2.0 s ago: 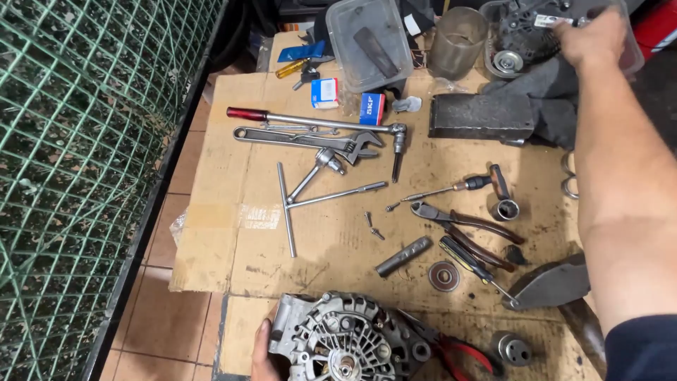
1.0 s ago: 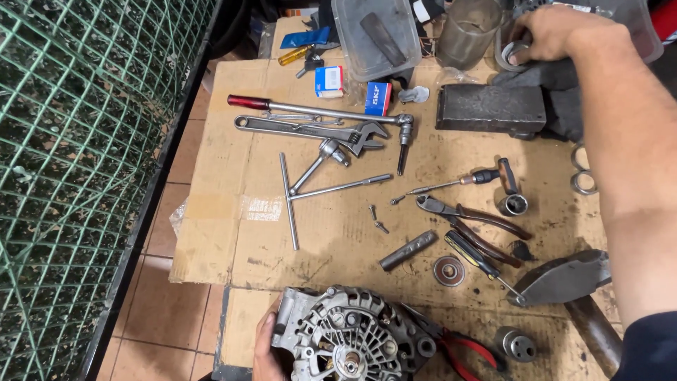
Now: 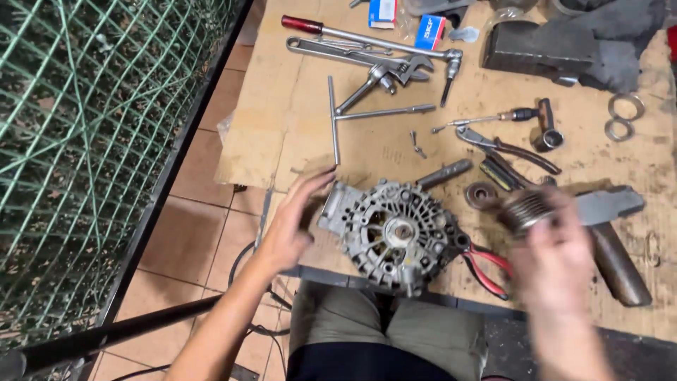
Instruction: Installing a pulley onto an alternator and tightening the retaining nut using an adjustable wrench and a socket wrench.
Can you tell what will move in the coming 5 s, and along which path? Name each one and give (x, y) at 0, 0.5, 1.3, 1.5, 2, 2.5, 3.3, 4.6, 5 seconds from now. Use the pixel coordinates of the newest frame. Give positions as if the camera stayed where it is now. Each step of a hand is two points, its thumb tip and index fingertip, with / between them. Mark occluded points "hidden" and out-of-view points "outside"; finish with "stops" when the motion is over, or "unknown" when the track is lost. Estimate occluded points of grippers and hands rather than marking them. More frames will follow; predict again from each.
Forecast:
grey alternator: (394, 235) (398, 240) (373, 212) (367, 208) (364, 201) (335, 181) (328, 214) (262, 259) (262, 259)
grooved metal pulley: (527, 211) (490, 207) (435, 156) (433, 159) (454, 245) (384, 281) (488, 195) (363, 211) (349, 192)
wide steel ring sleeve: hidden hidden (378, 285) (378, 285) (378, 285) (381, 274) (478, 239) (464, 253) (464, 253)
left hand: (299, 230)/(332, 176) (295, 191)/(343, 202) (321, 222)/(311, 215) (326, 225)/(312, 210) (348, 241)/(308, 208) (300, 200)/(287, 190) (284, 209)/(298, 212) (349, 256)/(328, 204) (333, 232)/(308, 178)
right hand: (539, 227)/(537, 193) (499, 218)/(515, 201) (432, 157)/(437, 152) (431, 162)/(433, 156) (451, 261)/(461, 237) (377, 294)/(382, 273) (489, 209)/(501, 190) (354, 226)/(354, 197) (339, 202)/(342, 179)

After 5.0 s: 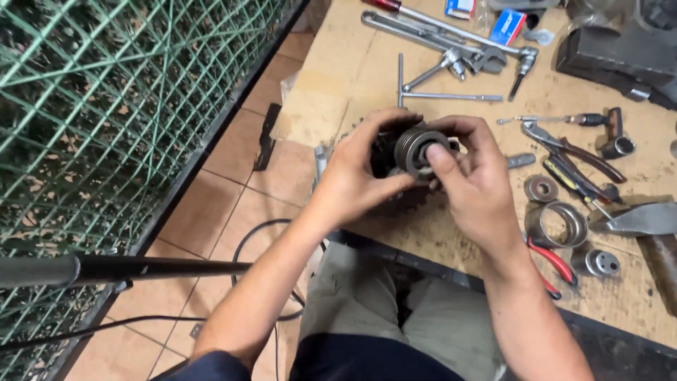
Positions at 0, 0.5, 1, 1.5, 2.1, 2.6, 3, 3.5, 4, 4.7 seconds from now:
grooved metal pulley: (421, 152) (407, 149) (398, 149) (382, 119) (385, 142) (386, 144) (394, 146) (422, 158) stops
steel retaining nut: hidden hidden (404, 153) (469, 153) (443, 165) (448, 168) (461, 146) (442, 154) (427, 156) (423, 160)
left hand: (418, 178)/(410, 116) (410, 174)/(412, 122) (404, 176)/(407, 125) (387, 142)/(375, 106) (403, 172)/(377, 118) (395, 175)/(387, 117) (409, 179)/(385, 131) (432, 185)/(412, 131) stops
right hand: (432, 148)/(438, 127) (416, 158)/(411, 138) (412, 164)/(415, 146) (482, 145)/(476, 144) (447, 157)/(438, 152) (451, 162)/(451, 154) (454, 166)/(462, 129) (441, 173)/(433, 137) (429, 176)/(416, 147) (433, 165)/(420, 149)

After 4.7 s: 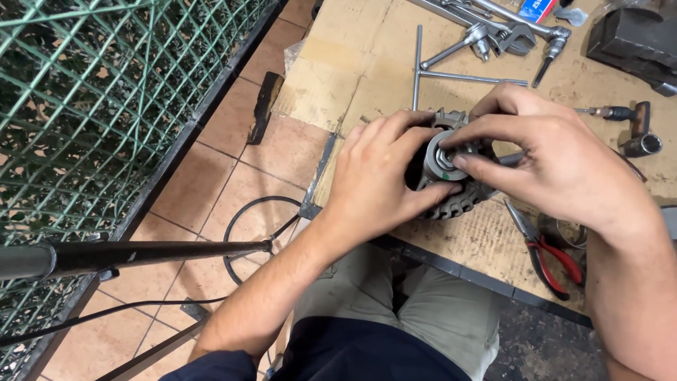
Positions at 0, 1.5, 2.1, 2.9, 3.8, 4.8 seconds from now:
right hand: (459, 163)/(444, 144) (484, 147)/(480, 138) (479, 150)/(478, 138) (469, 153)/(468, 140) (459, 161)/(451, 149) (447, 162)/(455, 137)

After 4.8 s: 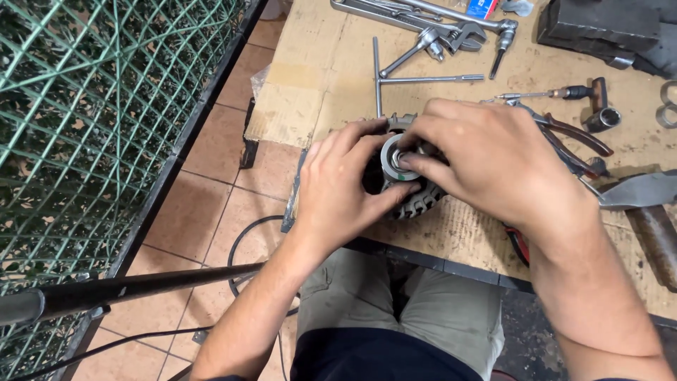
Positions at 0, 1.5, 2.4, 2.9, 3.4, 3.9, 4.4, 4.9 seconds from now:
short chrome socket: (604, 120) hidden (593, 97) (407, 154) (407, 154) (406, 158) (400, 157) (405, 155)
left hand: (415, 186)/(390, 137) (416, 184)/(392, 136) (416, 188)/(389, 137) (414, 186)/(391, 136) (413, 186)/(391, 136) (410, 183)/(390, 137) (405, 183)/(389, 139) (401, 180)/(390, 137)
right hand: (405, 165)/(410, 140) (538, 91)/(555, 87) (586, 112)/(591, 79) (417, 178)/(399, 137) (413, 179)/(405, 140) (396, 174)/(391, 145) (393, 177)/(389, 147) (391, 170)/(395, 133)

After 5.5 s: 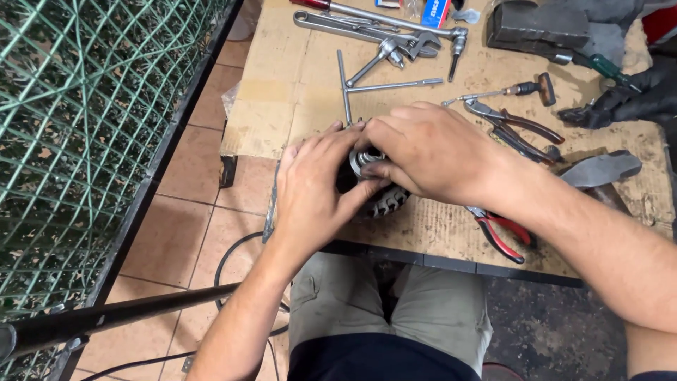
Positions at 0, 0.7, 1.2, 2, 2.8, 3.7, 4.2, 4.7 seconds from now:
left hand: (381, 178)/(366, 140) (377, 180)/(368, 132) (374, 180)/(365, 133) (378, 179)/(364, 133) (369, 180)/(362, 133) (366, 178)/(362, 133) (378, 182)/(362, 132) (379, 177)/(368, 134)
right hand: (369, 170)/(377, 146) (357, 175)/(368, 140) (353, 173)/(364, 139) (365, 173)/(382, 144) (360, 166)/(381, 141) (353, 156)/(385, 136) (364, 170)/(372, 125) (368, 176)/(361, 134)

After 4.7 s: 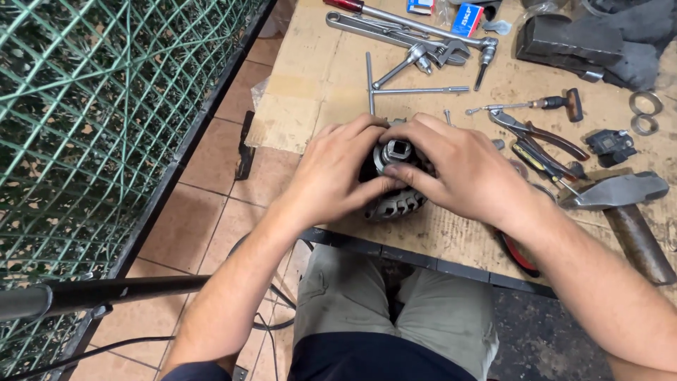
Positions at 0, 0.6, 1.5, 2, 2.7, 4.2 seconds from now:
grey alternator: (391, 180) (377, 176) (391, 181) (384, 154) (389, 170) (417, 190)
grooved metal pulley: (391, 157) (393, 159) (397, 174) (411, 198) (413, 210) (425, 221)
steel retaining nut: hidden hidden (395, 173) (412, 201) hidden hidden
short chrome socket: (398, 150) (400, 152) (458, 183) (455, 159) (457, 168) (422, 224)
left hand: (400, 177)/(391, 135) (334, 186)/(332, 161) (347, 185)/(339, 177) (366, 197)/(331, 156) (373, 219)/(341, 179) (417, 246)/(420, 204)
right hand: (388, 175)/(385, 133) (387, 169)/(383, 142) (461, 157)/(456, 159) (465, 141)/(452, 149) (473, 150)/(451, 156) (414, 233)/(436, 224)

